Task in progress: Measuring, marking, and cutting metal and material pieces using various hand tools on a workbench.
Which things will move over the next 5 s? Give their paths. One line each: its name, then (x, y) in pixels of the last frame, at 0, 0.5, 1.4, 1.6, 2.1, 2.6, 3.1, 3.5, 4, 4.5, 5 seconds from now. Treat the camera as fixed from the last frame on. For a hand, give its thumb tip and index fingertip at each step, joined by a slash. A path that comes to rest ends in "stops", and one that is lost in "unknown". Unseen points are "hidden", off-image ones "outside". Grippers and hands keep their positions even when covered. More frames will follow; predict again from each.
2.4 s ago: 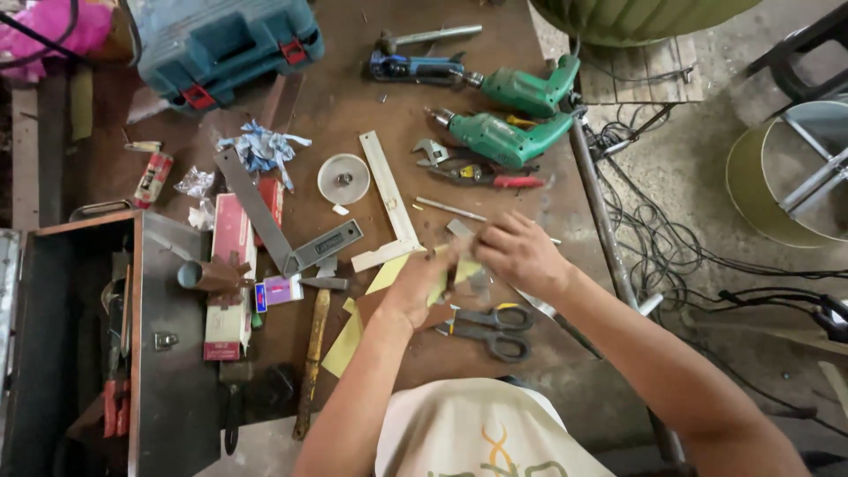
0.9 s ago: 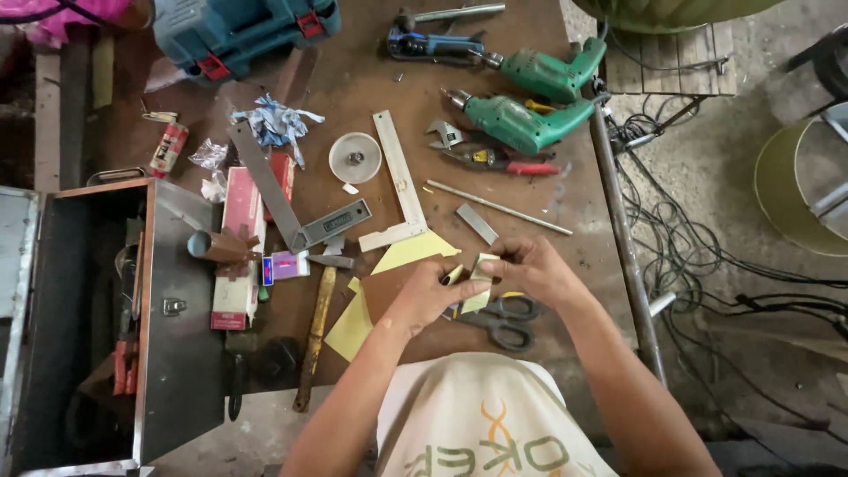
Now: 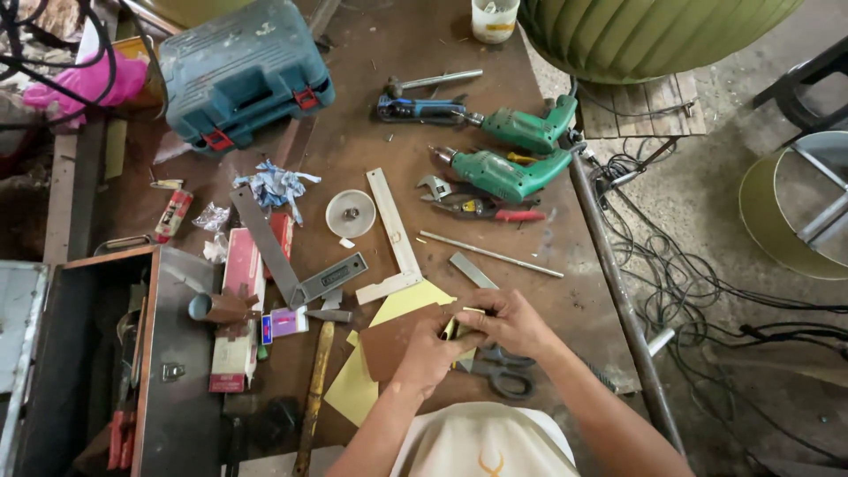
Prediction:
small yellow metal strip: (469, 331) (473, 336) (469, 336) (466, 314) (441, 328) (438, 323) (463, 313) (459, 347) (381, 427) outside (352, 400)
small yellow metal strip: (449, 329) (448, 345) (443, 338) (438, 336) (419, 344) (435, 333) (451, 322) (447, 359) (373, 458) (348, 421) (326, 391)
wooden-handled hammer: (319, 378) (319, 378) (319, 378) (319, 378) (319, 378) (319, 378) (319, 378) (319, 378) (319, 378) (308, 380) (426, 331)
left hand: (479, 338)/(482, 322) (470, 348)/(483, 338) (470, 342)/(461, 348) (460, 337)/(457, 327) (430, 312)/(444, 326) (457, 333)/(461, 300) (472, 325)/(473, 329) (471, 360)/(474, 366) (392, 440)/(400, 439) outside (351, 409)/(353, 416)
right hand: (461, 315)/(457, 317) (471, 313)/(458, 322) (469, 299)/(461, 315) (459, 299)/(463, 316) (442, 300)/(448, 313) (445, 310)/(443, 300) (472, 309)/(465, 300) (471, 341)/(462, 332) (401, 362)/(405, 358) (308, 363)/(331, 364) (433, 349)/(448, 342)

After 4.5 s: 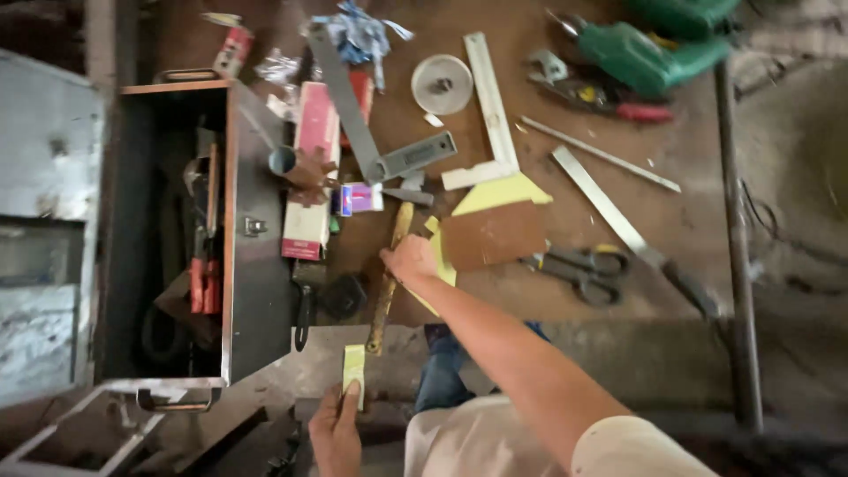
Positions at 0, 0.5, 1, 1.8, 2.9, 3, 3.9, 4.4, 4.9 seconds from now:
small yellow metal strip: (354, 374) (431, 295) (401, 256) (410, 239) stops
small yellow metal strip: (436, 316) (410, 281) (387, 249) (393, 240) stops
wooden-handled hammer: (391, 268) (551, 245) (650, 241) (687, 237) stops
brown and pale blue metal sheet: (493, 235) (493, 235) (493, 235) (477, 277) (401, 273) (403, 259) hidden hidden hidden
tin snips with dark handles: (567, 269) (567, 269) (567, 269) (578, 260) (594, 260) stops
left hand: (356, 383)/(359, 382) (431, 304)/(427, 311) (463, 257)/(435, 229) (458, 264)/(439, 250) (411, 281)/(387, 251) (412, 267)/(388, 235) (269, 2)/outside (242, 19)/(276, 15) outside
right hand: (381, 250)/(403, 255) (537, 263)/(549, 258) (617, 232)/(626, 220) (604, 277)/(607, 253) (414, 127)/(421, 114) (415, 49)/(429, 45) outside outside outside

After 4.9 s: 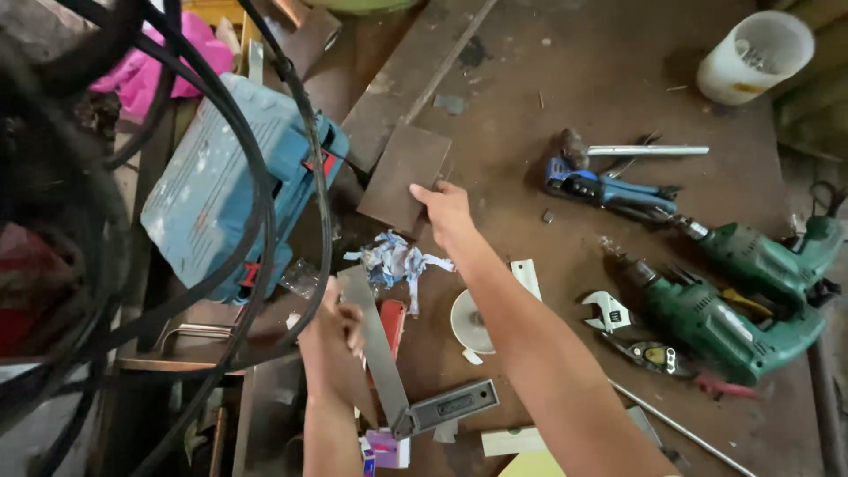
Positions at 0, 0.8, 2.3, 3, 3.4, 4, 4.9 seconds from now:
dark rectangular steel block: (404, 178) outside outside stops
white try square: (527, 285) outside (489, 402) stops
left hand: (325, 280)/(350, 309) outside outside outside outside outside outside
right hand: (417, 186)/(420, 186) outside outside outside outside outside outside

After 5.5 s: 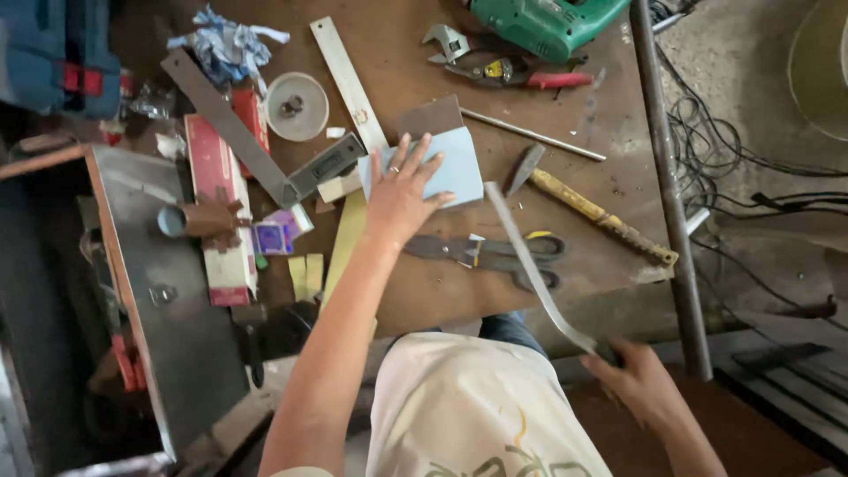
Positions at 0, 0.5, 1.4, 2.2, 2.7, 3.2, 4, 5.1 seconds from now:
bent flat steel bar with black handle: (546, 298) (488, 136) (488, 143) (483, 252) (499, 255) (502, 257) (538, 258) (524, 317)
right hand: (580, 353)/(594, 359) (479, 180)/(493, 180) (477, 182)/(487, 180) (490, 300)/(501, 287) (506, 300)/(510, 294) (504, 308)/(503, 298) (534, 303)/(520, 311) (513, 288)/(514, 316)

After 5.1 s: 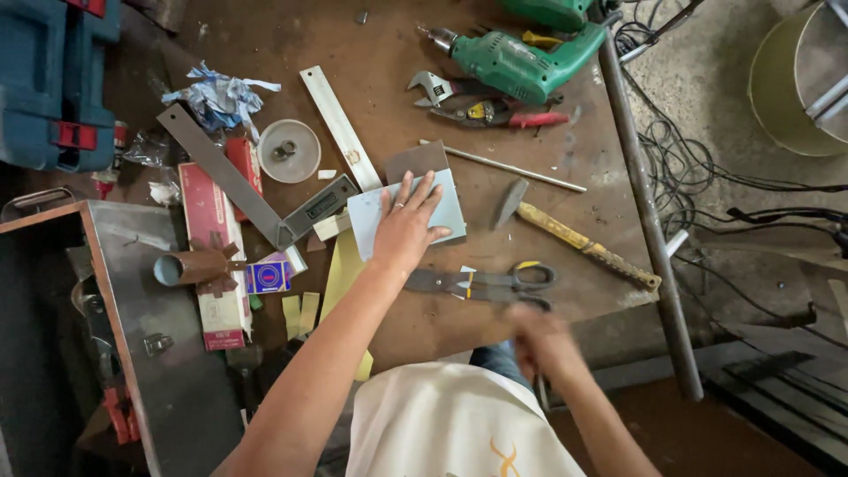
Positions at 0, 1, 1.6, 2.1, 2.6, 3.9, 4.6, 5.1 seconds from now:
brown and pale blue metal sheet: (408, 213) (426, 231) (418, 244) (434, 222) (402, 230) (401, 249) (496, 303) (406, 252)
bent flat steel bar with black handle: (530, 338) (542, 302) (549, 294) (545, 293) (535, 288) (700, 96) (547, 262) (521, 253)
left hand: (446, 237)/(437, 190) (454, 219)/(409, 153) (417, 276)/(434, 232) (421, 227)/(412, 172) (481, 216)/(445, 176) (465, 230)/(436, 192) (460, 278)/(412, 217) (414, 196)/(378, 176)
right hand: (517, 309)/(520, 338) (561, 346)/(548, 349) (567, 334)/(564, 343) (564, 342)/(565, 347) (552, 344)/(554, 334) (718, 99)/(686, 110) (578, 298)/(577, 279) (547, 300)/(549, 299)

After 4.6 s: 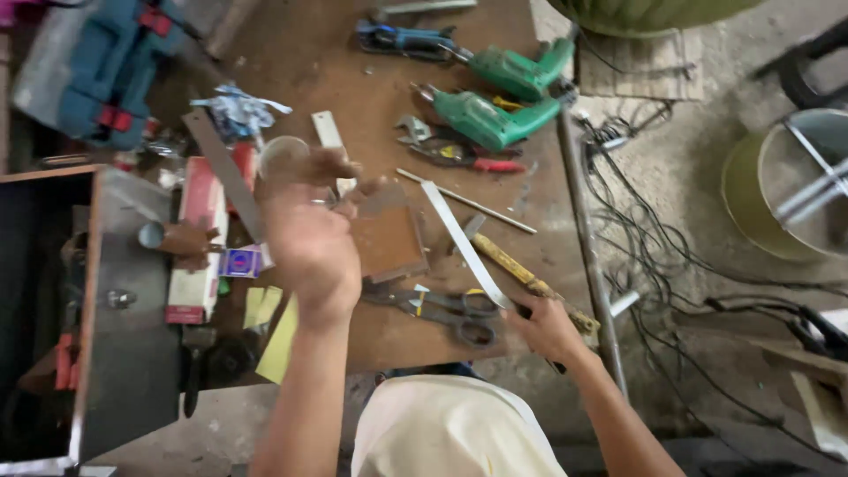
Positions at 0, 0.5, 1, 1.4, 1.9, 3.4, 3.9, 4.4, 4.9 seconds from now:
brown and pale blue metal sheet: (384, 244) (357, 239) (363, 229) (364, 236) (357, 235) (364, 238) stops
bent flat steel bar with black handle: (484, 276) (461, 263) (456, 295) (453, 300) (469, 285) (433, 311) (430, 194) stops
left hand: (352, 210)/(329, 160) (371, 188)/(343, 165) (379, 186)/(356, 166) (378, 180)/(358, 160) (377, 187)/(358, 161) (386, 189)/(369, 163) stops
right hand: (504, 311)/(509, 297) (476, 308)/(481, 311) (474, 337)/(476, 347) (466, 337)/(468, 357) (470, 328)/(468, 349) (459, 348)/(459, 364) (409, 239)/(425, 241) (413, 237)/(425, 237) (412, 236)/(422, 233)

